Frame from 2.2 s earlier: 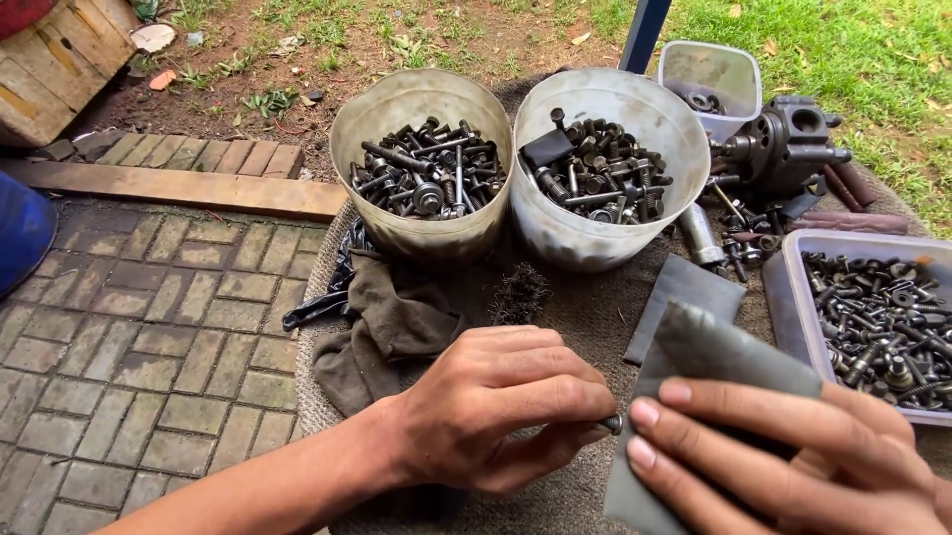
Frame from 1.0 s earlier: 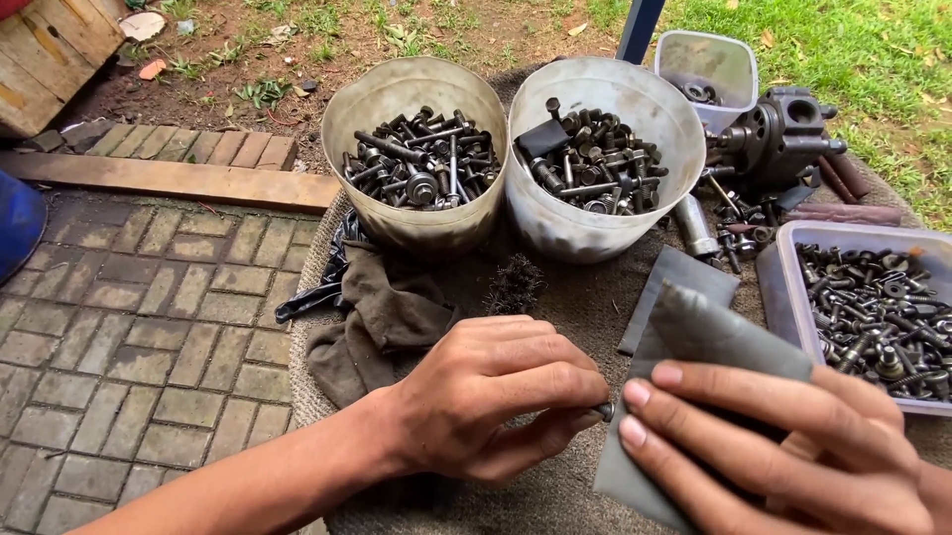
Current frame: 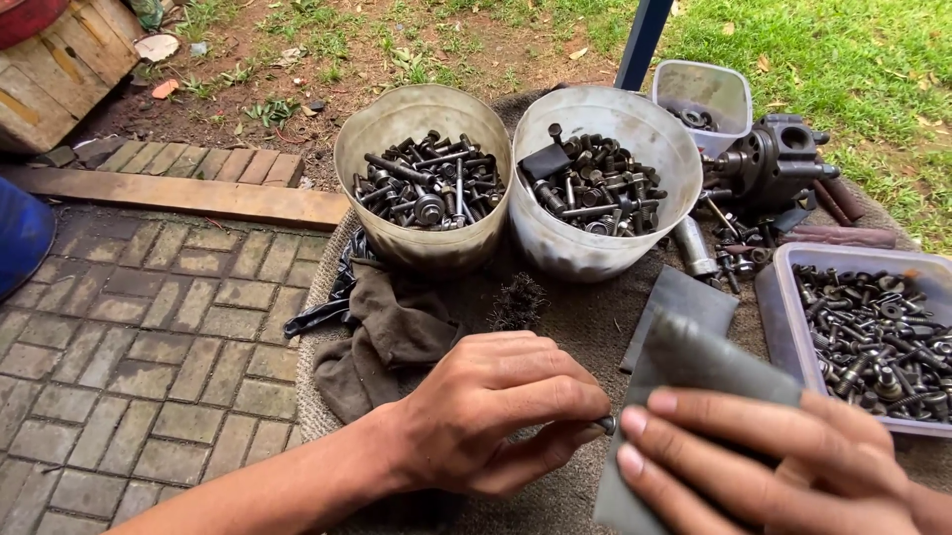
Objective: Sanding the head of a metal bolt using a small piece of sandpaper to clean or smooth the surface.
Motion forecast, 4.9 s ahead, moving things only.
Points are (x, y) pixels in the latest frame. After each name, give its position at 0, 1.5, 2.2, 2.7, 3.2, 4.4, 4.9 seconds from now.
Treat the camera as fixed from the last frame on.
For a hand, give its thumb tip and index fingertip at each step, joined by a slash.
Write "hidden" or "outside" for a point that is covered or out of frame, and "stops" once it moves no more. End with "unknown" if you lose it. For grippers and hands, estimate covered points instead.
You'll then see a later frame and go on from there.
folded grey sandpaper: (695, 424) (695, 416) (698, 407) (695, 413) (696, 414) (711, 391) (704, 394)
left hand: (589, 423)/(602, 413) (589, 425)/(605, 412) (580, 421)/(602, 412) (585, 426)/(603, 411) (586, 426)/(604, 412) (603, 416)/(622, 399) (606, 416)/(606, 407)
right hand: (694, 475)/(621, 454) (676, 478)/(620, 449) (693, 456)/(621, 441) (686, 479)/(615, 443) (690, 482)/(619, 441) (699, 446)/(635, 394) (693, 458)/(631, 401)

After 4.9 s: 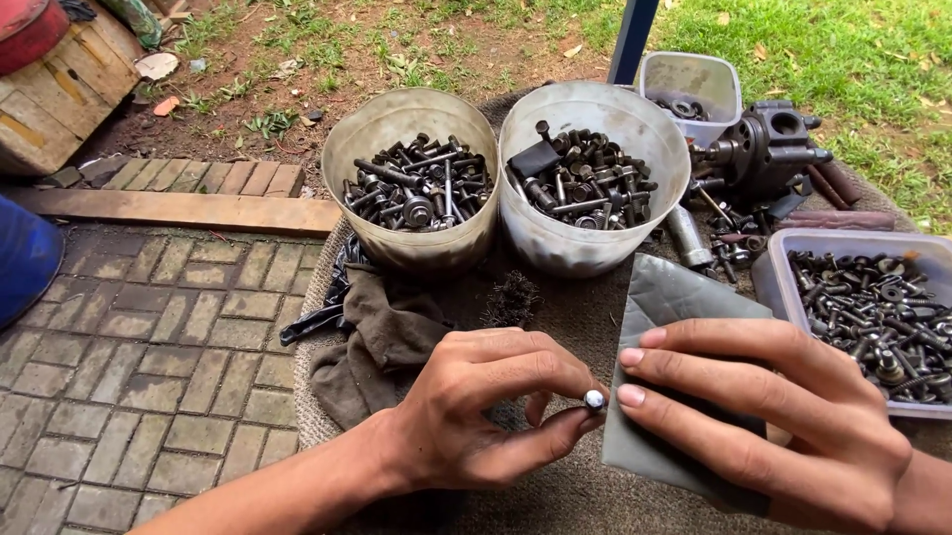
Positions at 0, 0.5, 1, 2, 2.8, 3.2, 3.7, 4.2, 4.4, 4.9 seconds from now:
small metal bolt: (593, 400) (587, 399) (590, 409) (590, 412) (591, 422) (592, 423) (591, 429) stops
folded grey sandpaper: (689, 383) (680, 374) (682, 389) (677, 402) (676, 417) (689, 391) (681, 419) (681, 436) (680, 426) (679, 423)
left hand: (594, 409)/(594, 401) (588, 409)/(588, 404) (590, 418)/(590, 413) (589, 420)/(588, 415) (591, 429)/(594, 420) (591, 431)/(595, 422) (596, 438)/(590, 433) stops
right hand: (680, 448)/(617, 393) (668, 455)/(615, 410) (669, 469)/(623, 428) (667, 484)/(618, 447) (656, 480)/(613, 467) (698, 490)/(629, 435) (670, 482)/(619, 467) (661, 484)/(619, 490) (683, 490)/(620, 474) (691, 489)/(619, 472)

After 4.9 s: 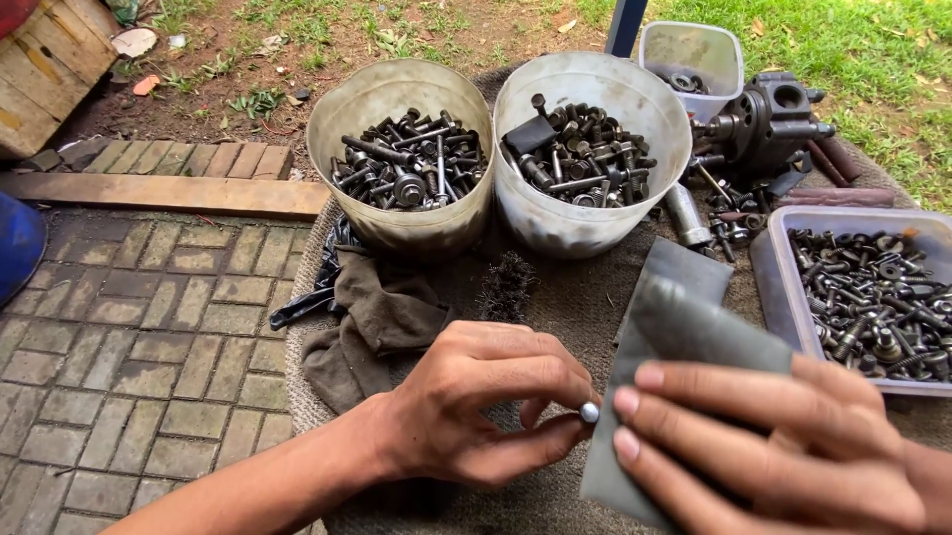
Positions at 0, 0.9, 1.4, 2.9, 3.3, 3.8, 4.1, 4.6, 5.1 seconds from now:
folded grey sandpaper: (681, 404) (690, 385) (687, 390) (693, 375) (679, 381) (672, 396) (673, 407) (709, 358) (673, 399)
right hand: (693, 470)/(620, 455) (688, 447)/(620, 425) (666, 441)/(614, 424) (682, 439)/(626, 427) (659, 436)/(614, 429) (643, 453)/(608, 456) (679, 458)/(606, 462) (712, 448)/(637, 394) (635, 451)/(602, 458)

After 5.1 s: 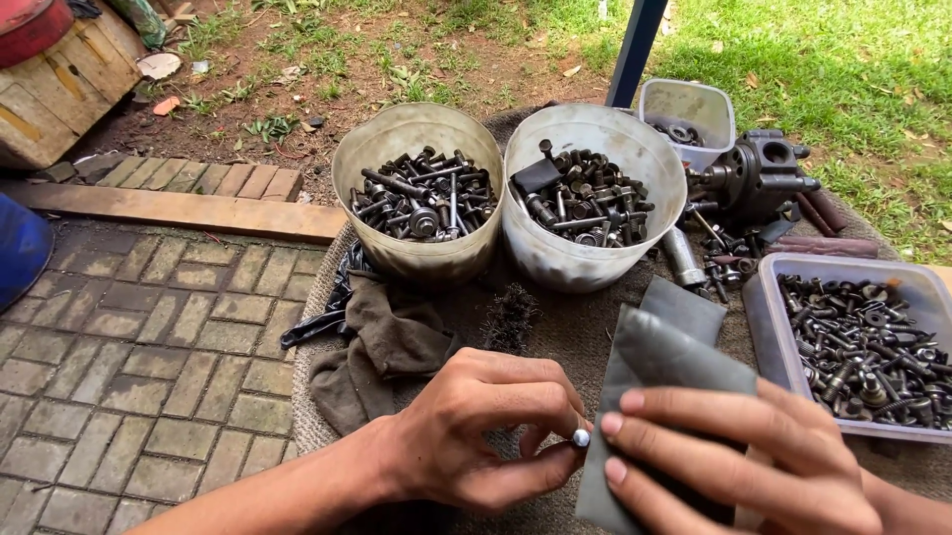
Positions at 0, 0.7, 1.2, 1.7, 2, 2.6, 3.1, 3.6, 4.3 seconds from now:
small metal bolt: (580, 438) (583, 433) (581, 432) (580, 430) (586, 435) (581, 405) (581, 409) (579, 403) (575, 400)
folded grey sandpaper: (666, 427) (664, 421) (667, 417) (665, 421) (666, 435) (686, 383) (661, 397) (655, 414) (650, 413)
left hand: (586, 444)/(578, 447) (585, 440)/(574, 443) (587, 440)/(571, 443) (588, 437)/(567, 440) (595, 440)/(582, 443) (592, 411)/(579, 412) (588, 409)/(572, 413) (579, 404)/(570, 412) (577, 407)/(568, 413)
right hand: (630, 476)/(599, 481) (640, 467)/(606, 473) (646, 465)/(608, 462) (642, 474)/(609, 471) (625, 467)/(615, 448) (668, 441)/(631, 414) (637, 441)/(606, 435) (627, 452)/(593, 453) (633, 463)/(591, 454)

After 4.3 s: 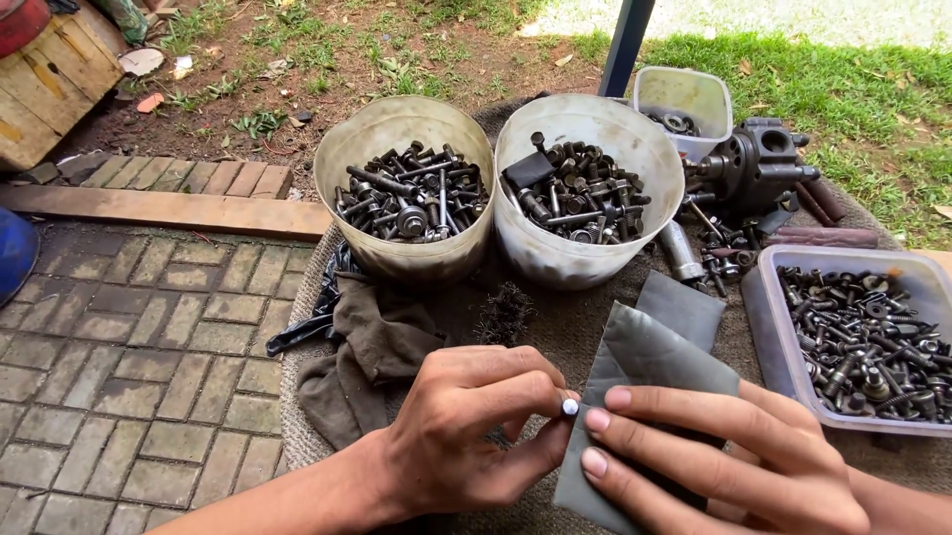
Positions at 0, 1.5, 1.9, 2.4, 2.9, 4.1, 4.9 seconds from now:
folded grey sandpaper: (649, 419) (661, 409) (648, 415) (650, 420) (653, 415) (695, 342) (658, 386)
left hand: (573, 414)/(562, 421) (580, 419)/(566, 425) (577, 417)/(563, 424) (579, 420)/(567, 420) (576, 420)/(563, 419) (586, 420)/(570, 420) (582, 409)/(574, 400)
right hand: (632, 472)/(588, 464) (664, 474)/(604, 446) (626, 474)/(595, 457) (641, 480)/(590, 466) (632, 469)/(592, 457) (649, 400)/(627, 365) (639, 442)/(594, 413)

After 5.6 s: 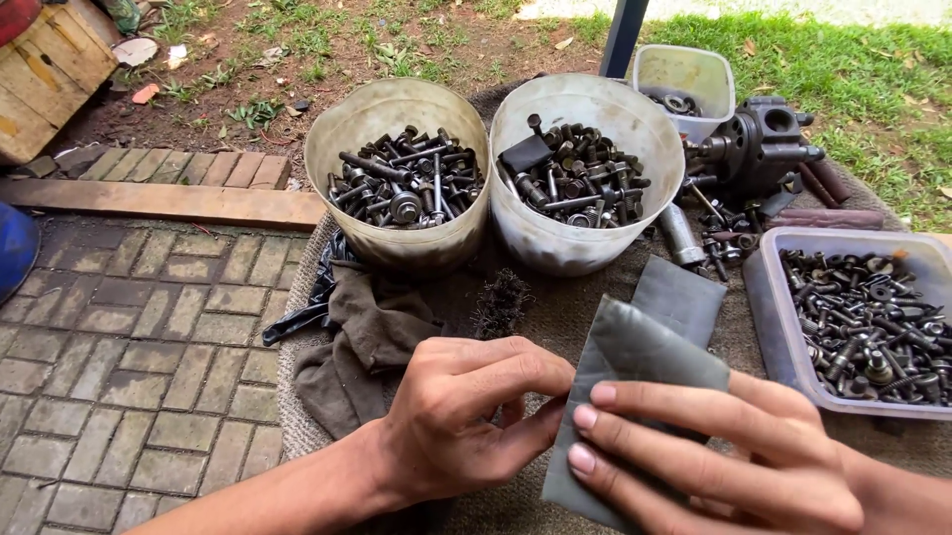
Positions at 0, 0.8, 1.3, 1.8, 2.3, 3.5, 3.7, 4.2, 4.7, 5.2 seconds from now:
left hand: (576, 394)/(570, 401) (579, 404)/(567, 408) (576, 401)/(565, 407) (575, 404)/(563, 407) (576, 414)/(567, 409) stops
right hand: (622, 475)/(577, 462) (655, 485)/(581, 453) (622, 473)/(576, 455) (634, 474)/(582, 455) (635, 481)/(586, 453) (635, 483)/(581, 471) (620, 474)/(581, 462) (623, 475)/(583, 458) (637, 473)/(586, 456) (687, 490)/(591, 470)

